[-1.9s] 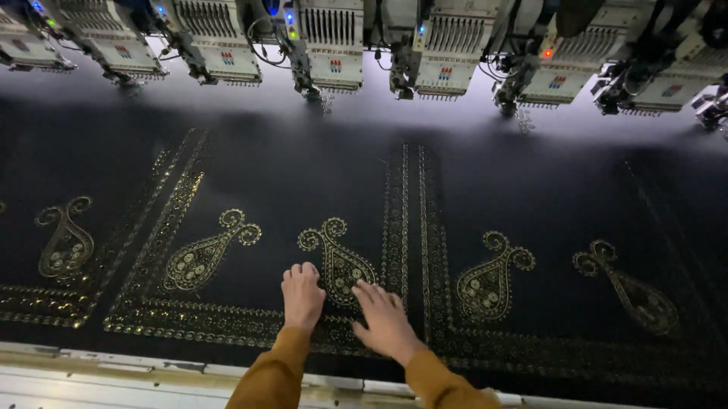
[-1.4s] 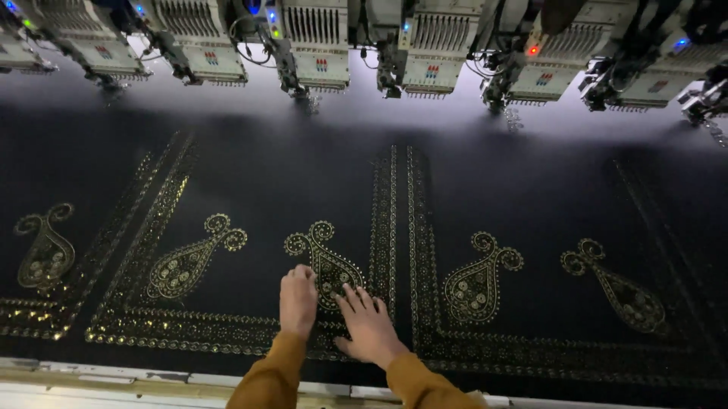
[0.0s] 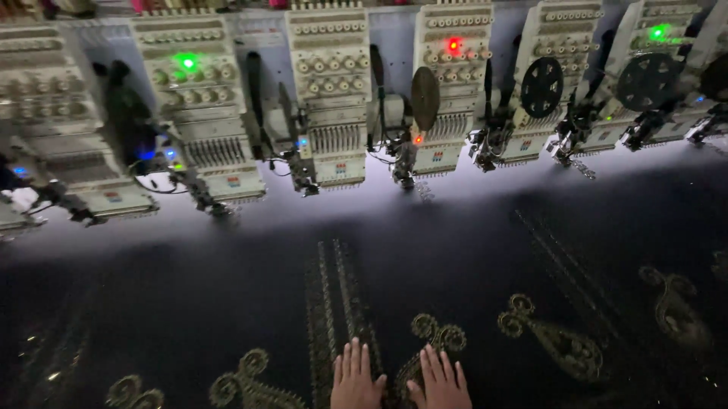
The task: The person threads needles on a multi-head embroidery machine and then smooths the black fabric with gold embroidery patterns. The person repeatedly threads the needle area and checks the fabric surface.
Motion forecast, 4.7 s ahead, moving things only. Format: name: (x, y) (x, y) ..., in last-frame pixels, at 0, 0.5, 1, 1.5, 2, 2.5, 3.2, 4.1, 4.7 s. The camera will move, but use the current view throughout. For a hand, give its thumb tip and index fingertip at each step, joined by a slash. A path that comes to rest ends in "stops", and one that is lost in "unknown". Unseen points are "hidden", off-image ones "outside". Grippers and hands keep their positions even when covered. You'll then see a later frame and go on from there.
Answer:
thin embroidery thread: hidden hidden hidden hidden (431, 159) (424, 150) (425, 149) (424, 160) (428, 185)
left hand: (386, 375)/(365, 346) (416, 189)/(413, 182) (426, 153)/(423, 157) (433, 157)/(436, 156) (427, 157)/(429, 157) (421, 150)/(424, 153) (418, 158)/(420, 156) (422, 170)/(422, 170) (427, 174)/(428, 180)
right hand: (404, 383)/(420, 352) (433, 200)/(429, 198) (420, 174)/(422, 175) (439, 173)/(430, 144) (437, 157)/(434, 157) (428, 146)/(426, 147) (429, 141)/(431, 140) (428, 150)/(427, 149) (430, 202)/(429, 203)

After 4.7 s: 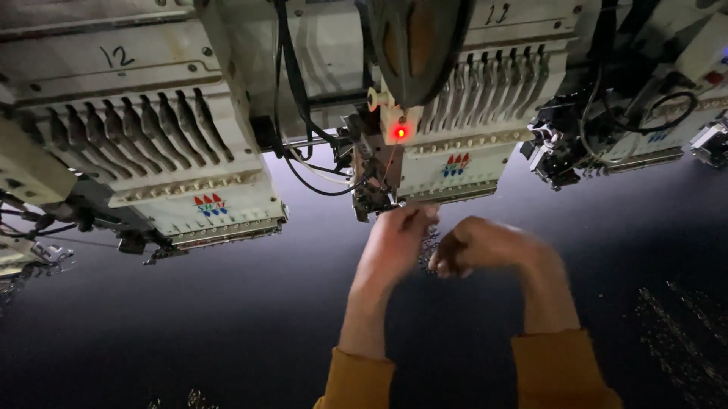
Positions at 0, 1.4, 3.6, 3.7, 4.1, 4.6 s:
thin embroidery thread: (435, 233) (409, 201) (429, 255) (422, 263) (400, 233) (386, 242)
left hand: (432, 210)/(434, 223) (401, 198)/(403, 214) (427, 291)/(414, 290) (429, 299)/(418, 307) (391, 227)/(393, 226) (378, 252)/(374, 253)
right hand: (440, 273)/(436, 266) (418, 190)/(420, 184) (430, 233)/(427, 232) (426, 253)/(420, 245) (412, 245)/(405, 254) (415, 219)/(401, 213)

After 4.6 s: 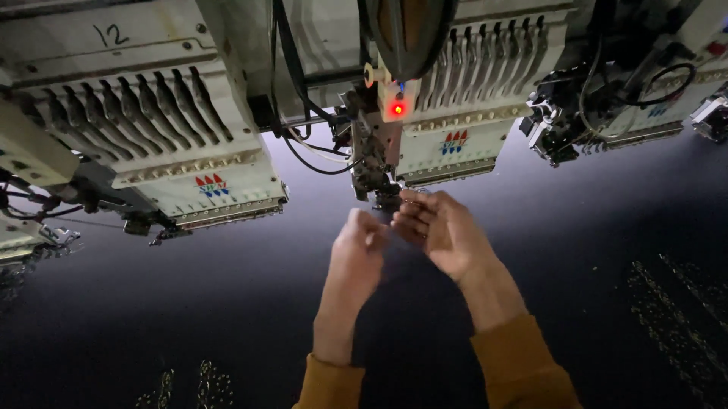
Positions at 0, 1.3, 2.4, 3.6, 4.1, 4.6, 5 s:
thin embroidery thread: (389, 223) (423, 233) (398, 221) (404, 200) stops
left hand: (381, 232)/(377, 233) (409, 217)/(418, 213) (383, 201)/(394, 243) (371, 210)/(373, 231) (380, 213)/(378, 229) (390, 216)/(386, 213) (396, 215)/(398, 185)
right hand: (417, 199)/(403, 194) (437, 262)/(440, 261) (409, 220)/(404, 222) (409, 200)/(413, 196) (414, 200)/(419, 200) (413, 197)/(419, 196) (413, 195)/(417, 192)

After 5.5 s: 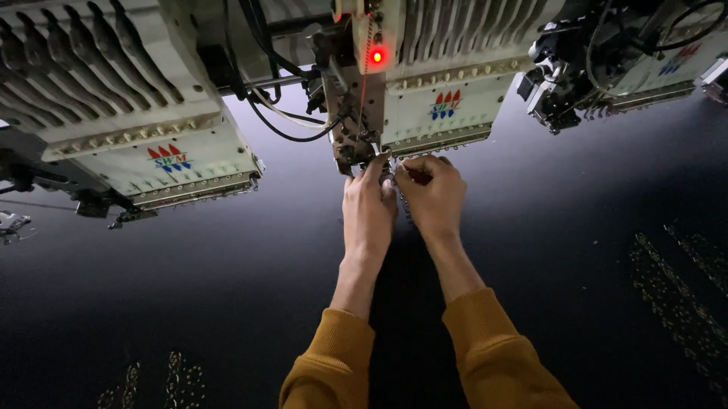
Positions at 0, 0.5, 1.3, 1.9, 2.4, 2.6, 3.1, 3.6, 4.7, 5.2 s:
thin embroidery thread: (394, 168) (395, 167) (394, 162) (368, 171) (372, 196) (375, 196) (379, 203) (410, 228) hidden hidden
left hand: (386, 186)/(390, 153) (389, 190)/(391, 153) (392, 166)/(388, 158) (290, 203)/(294, 208) (352, 233)/(350, 234) (358, 232)/(358, 233) (368, 241)/(365, 236) (429, 322)/(437, 316) (363, 245)/(366, 240) (355, 275)/(360, 276)
right hand: (400, 168)/(405, 164) (402, 168)/(407, 163) (406, 161)/(406, 157) (411, 188)/(401, 163) (414, 182)/(394, 171) (411, 181)/(395, 167) (410, 184)/(403, 172) (397, 177)/(402, 182) (429, 174)/(436, 165) (418, 251)/(412, 254)

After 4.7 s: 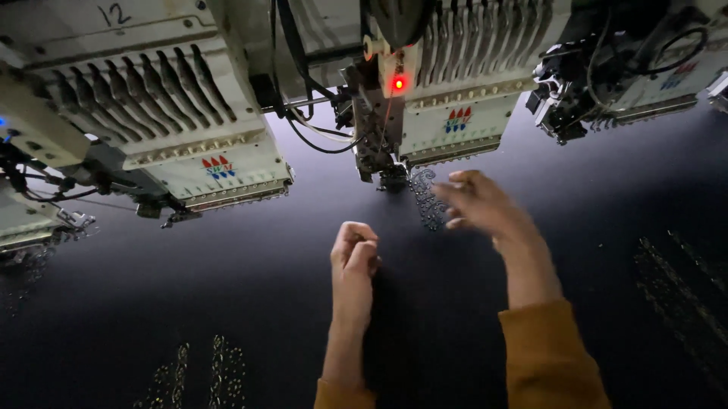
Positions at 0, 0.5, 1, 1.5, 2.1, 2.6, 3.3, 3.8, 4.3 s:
left hand: (380, 247)/(382, 243) (372, 275)/(377, 276) unknown
right hand: (440, 184)/(447, 176) (430, 255)/(424, 258) unknown

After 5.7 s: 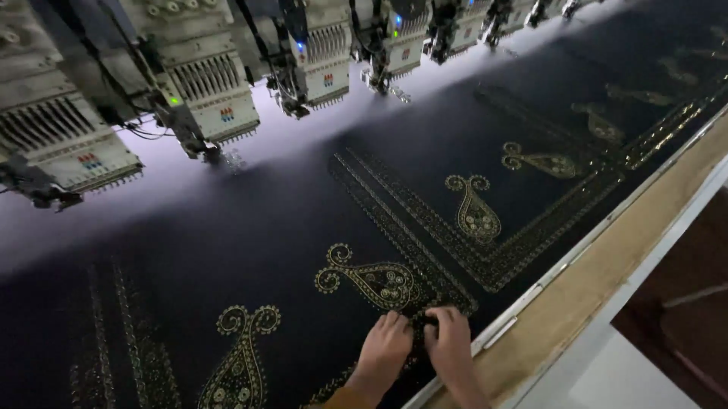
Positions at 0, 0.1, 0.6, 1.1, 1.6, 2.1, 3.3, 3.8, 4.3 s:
left hand: (402, 336)/(404, 334) (403, 330)/(405, 324) (394, 326)/(389, 332) (386, 308)/(391, 315) (395, 299)/(393, 304) (392, 293)/(396, 297) (384, 285)/(384, 290) (407, 274)/(411, 281) (397, 287)/(406, 280)
right hand: (429, 322)/(427, 312) (428, 316)/(427, 313) (427, 318)/(425, 312) (422, 319)/(421, 315) (426, 323)/(421, 318) (425, 322)/(420, 313) (421, 310)/(415, 275) (421, 312)/(420, 281) (426, 315)/(419, 282)

